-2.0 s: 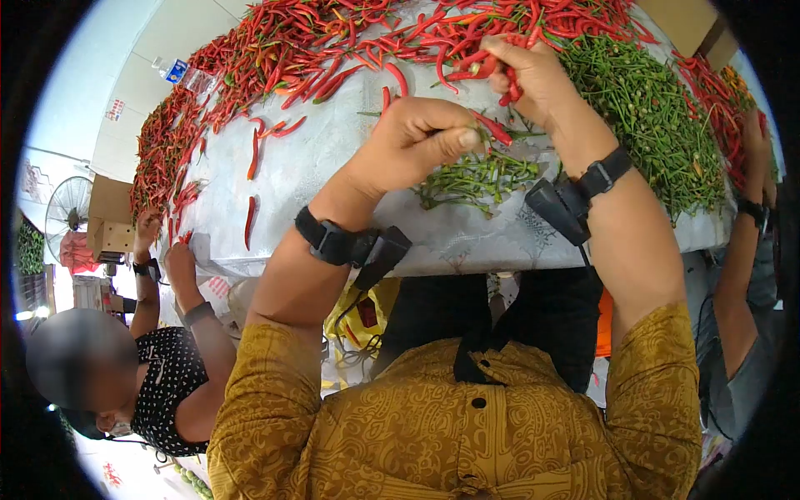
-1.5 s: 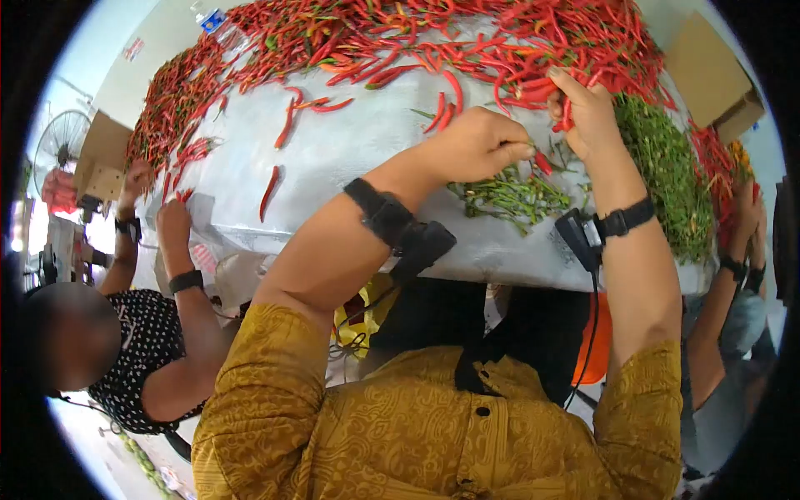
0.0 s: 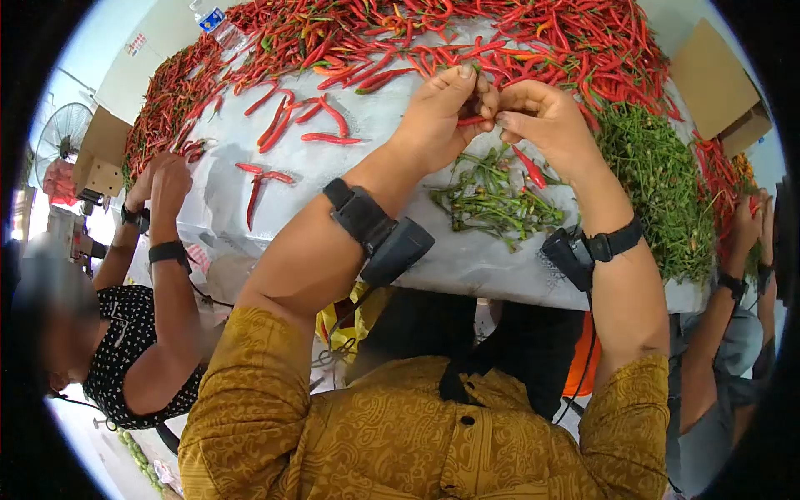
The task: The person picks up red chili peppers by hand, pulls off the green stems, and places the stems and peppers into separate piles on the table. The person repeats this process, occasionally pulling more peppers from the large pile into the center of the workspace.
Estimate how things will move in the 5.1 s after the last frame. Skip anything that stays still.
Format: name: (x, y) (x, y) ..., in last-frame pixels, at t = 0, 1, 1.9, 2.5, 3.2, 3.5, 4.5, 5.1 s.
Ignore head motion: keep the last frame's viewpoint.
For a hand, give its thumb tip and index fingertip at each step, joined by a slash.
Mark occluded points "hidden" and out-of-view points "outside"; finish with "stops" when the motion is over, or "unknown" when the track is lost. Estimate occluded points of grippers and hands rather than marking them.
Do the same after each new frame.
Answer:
red chili pepper: hidden (531, 116) (538, 113) (548, 122) (553, 119) (568, 108) hidden hidden
red chili pepper: (530, 167) (530, 167) (530, 167) (530, 167) (530, 167) (530, 167) (525, 132) (582, 121)
left hand: (465, 66)/(481, 87) (521, 160)/(521, 153) (517, 131)/(513, 117) (514, 134)/(513, 130) (517, 141)/(519, 142) (523, 151)/(527, 141) (508, 122)/(509, 99) (461, 129)/(435, 113)
right hand: (505, 118)/(497, 104) (604, 90)/(603, 88) (561, 103)/(555, 103) (543, 127)/(528, 117) (548, 113)/(535, 114) (581, 87)/(567, 102) (541, 136)/(531, 130) (588, 91)/(583, 93)

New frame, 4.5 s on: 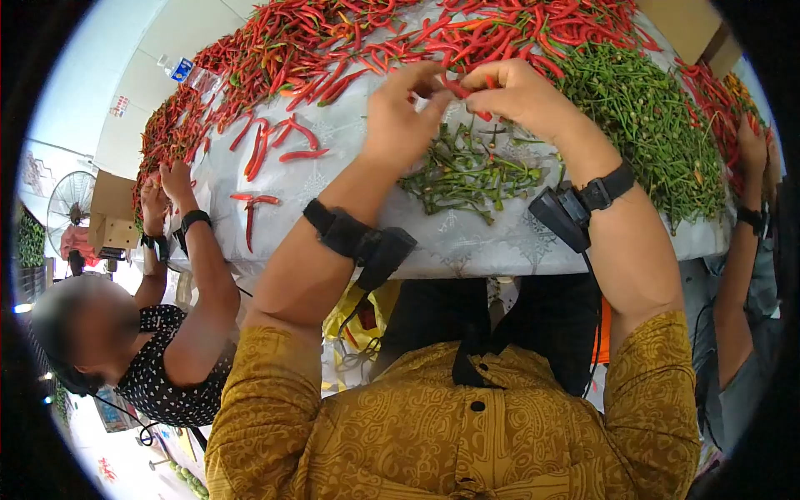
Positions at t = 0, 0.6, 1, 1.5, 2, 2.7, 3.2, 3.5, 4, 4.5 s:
red chili pepper: (469, 100) (525, 72) (527, 78) (529, 81) (514, 102) hidden hidden hidden hidden hidden
red chili pepper: hidden (395, 106) (406, 105) (405, 108) (428, 85) (454, 95) (473, 79) (472, 82) (473, 80) hidden
handful of red chili peppers: hidden hidden hidden hidden hidden (487, 96) (498, 90) (496, 91) (498, 92) (518, 79)
left hand: (441, 95)/(436, 73) (407, 114)/(383, 105) (402, 121)/(396, 99) (392, 126)/(391, 93) (427, 97)/(424, 78) (461, 99)/(439, 54) (456, 99)/(457, 91) (462, 104)/(462, 102) (459, 101)/(461, 100) (463, 113)/(469, 109)
right hand: (474, 100)/(466, 96) (515, 41)/(512, 44) (511, 44)/(508, 45) (506, 48)/(512, 48) (479, 77)/(473, 71) (466, 90)/(465, 87) (476, 74)/(475, 70) (475, 70)/(477, 64) (476, 63)/(477, 72) (510, 39)/(504, 58)

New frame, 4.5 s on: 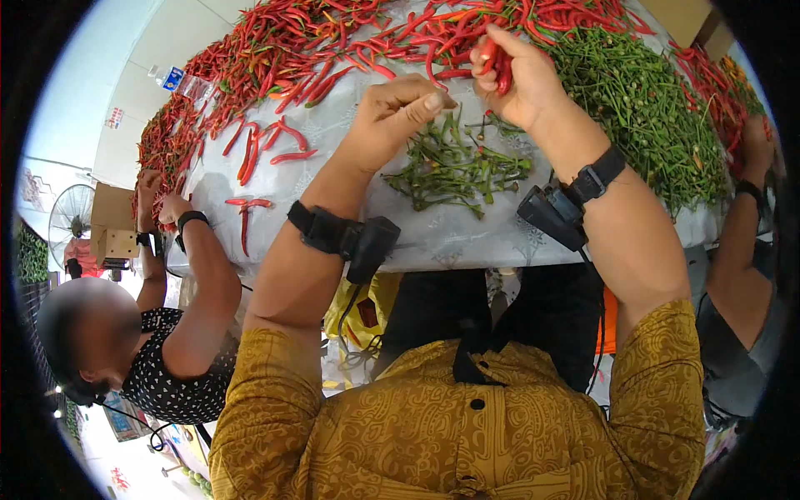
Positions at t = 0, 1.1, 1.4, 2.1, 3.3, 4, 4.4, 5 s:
curved red chili pepper: hidden (389, 94) (386, 106) (425, 110) hidden hidden hidden hidden
handful of red chili peppers: (498, 67) (503, 69) (504, 69) (481, 87) (499, 76) (479, 99) (494, 88) (493, 89)
left hand: (439, 106)/(447, 101) (367, 100)/(390, 78) (373, 101)/(386, 85) (430, 92)/(431, 72) (417, 90)/(423, 78) (421, 67)/(418, 53) (445, 100)/(443, 101) (438, 93)/(444, 91)
right hand: (486, 28)/(481, 47) (485, 31)/(489, 36) (487, 30)/(485, 34) (447, 76)/(439, 66) (482, 39)/(483, 35) (440, 89)/(437, 84) (459, 53)/(449, 51) (451, 63)/(451, 59)

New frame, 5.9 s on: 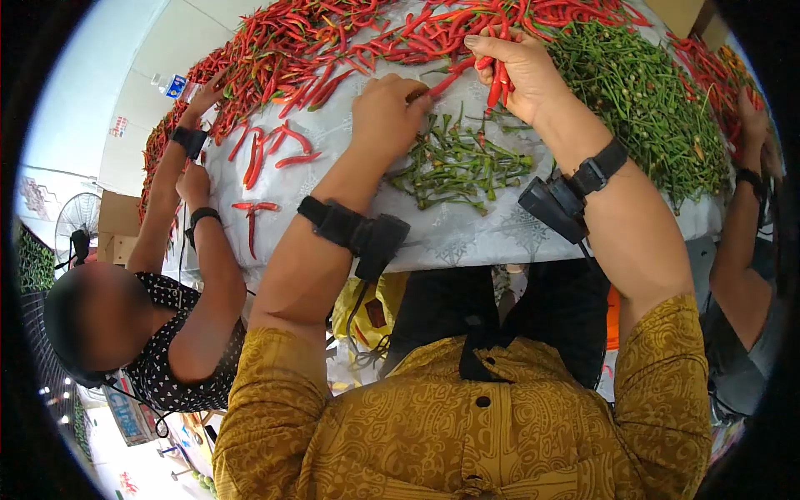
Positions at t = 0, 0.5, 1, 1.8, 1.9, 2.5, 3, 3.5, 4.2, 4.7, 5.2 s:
long red chili pepper: hidden hidden hidden (465, 66) (466, 66) (449, 47) (450, 56) (470, 58) hidden hidden hidden
red chili pepper: hidden hidden hidden hidden hidden hidden hidden hidden hidden (433, 54) (455, 52)
green chili stem: hidden hidden hidden (436, 86) (432, 88) (414, 72) (432, 81) (459, 116) hidden hidden hidden
left hand: (426, 100)/(419, 88) (428, 87)/(429, 89) (445, 101)/(454, 99) (433, 98)/(431, 75) (429, 100)/(427, 83) (416, 78)/(424, 73) (431, 87)/(438, 83) (452, 117)/(459, 117) (434, 73)/(431, 51) (416, 54)/(410, 40) (436, 53)/(434, 51)
right hand: (473, 41)/(480, 36) (459, 54)/(453, 50) (461, 43)/(454, 56) (492, 23)/(487, 29) (488, 27)/(489, 33) (466, 46)/(461, 43) (465, 35)/(467, 44) (479, 27)/(477, 42) (486, 26)/(482, 27) (468, 44)/(468, 37) (470, 33)/(471, 34)

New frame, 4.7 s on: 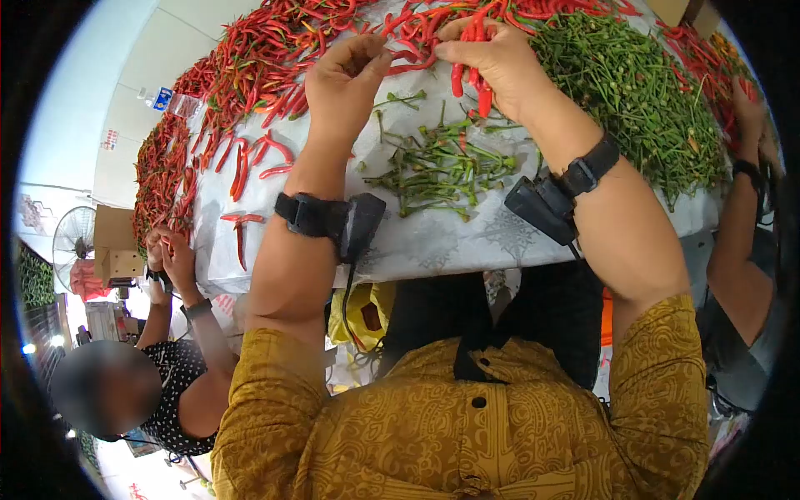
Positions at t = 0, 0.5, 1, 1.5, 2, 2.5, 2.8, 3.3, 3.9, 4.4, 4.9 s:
handful of red chili peppers: (474, 70) (470, 71) (468, 71) (481, 64) (479, 58) (477, 64) (457, 79) (466, 71) (466, 75) (467, 79) (461, 73)
red chili pepper: (408, 56) (429, 53) (440, 57) hidden hidden hidden hidden hidden hidden hidden hidden
red chili pepper: hidden hidden hidden hidden hidden (406, 68) (413, 52) (437, 50) (443, 63) (443, 66) (431, 45)
left hand: (389, 57)/(383, 43) (408, 55)/(409, 53) (424, 76)/(434, 81) (438, 99)/(441, 109) (428, 99)/(435, 71) (400, 76)/(408, 66) (407, 59)/(402, 41) (425, 75)/(426, 72) (430, 88)/(435, 89) (434, 100)/(439, 94) (422, 73)/(423, 69)
right hand: (441, 45)/(442, 37) (443, 33)/(445, 33) (449, 28)/(445, 32) (469, 21)/(462, 31) (474, 17)/(470, 19) (462, 32)/(457, 27) (426, 70)/(419, 54) (446, 36)/(445, 37) (446, 38)/(446, 52) (446, 43)/(440, 52) (441, 38)/(439, 35)

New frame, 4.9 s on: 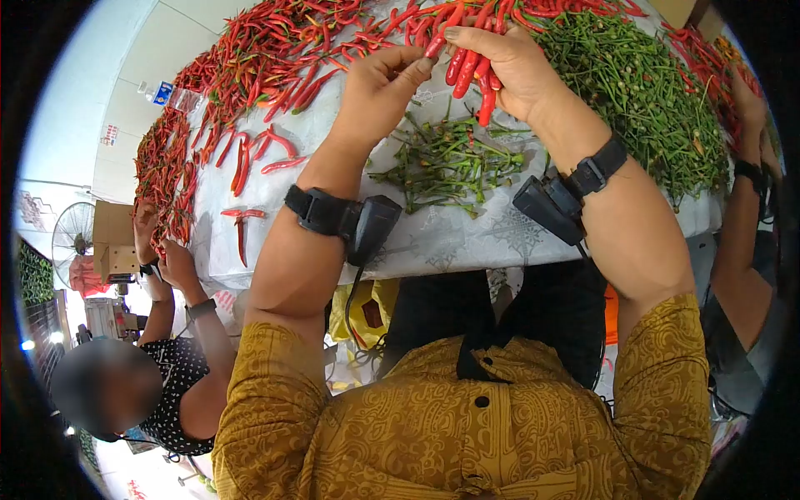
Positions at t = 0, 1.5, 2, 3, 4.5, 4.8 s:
handful of red chili peppers: (472, 67) (454, 60) (443, 62) (393, 42) hidden hidden
left hand: (431, 67)/(432, 63) (477, 76)/(456, 34) (464, 88)/(436, 27) (432, 59)/(413, 20) (249, 232)/(224, 215) (247, 235)/(226, 217)
right hand: (453, 31)/(451, 29) (442, 39)/(437, 38) (417, 51)/(419, 43) (381, 41)/(399, 11) (623, 181)/(633, 152) (617, 179)/(627, 151)

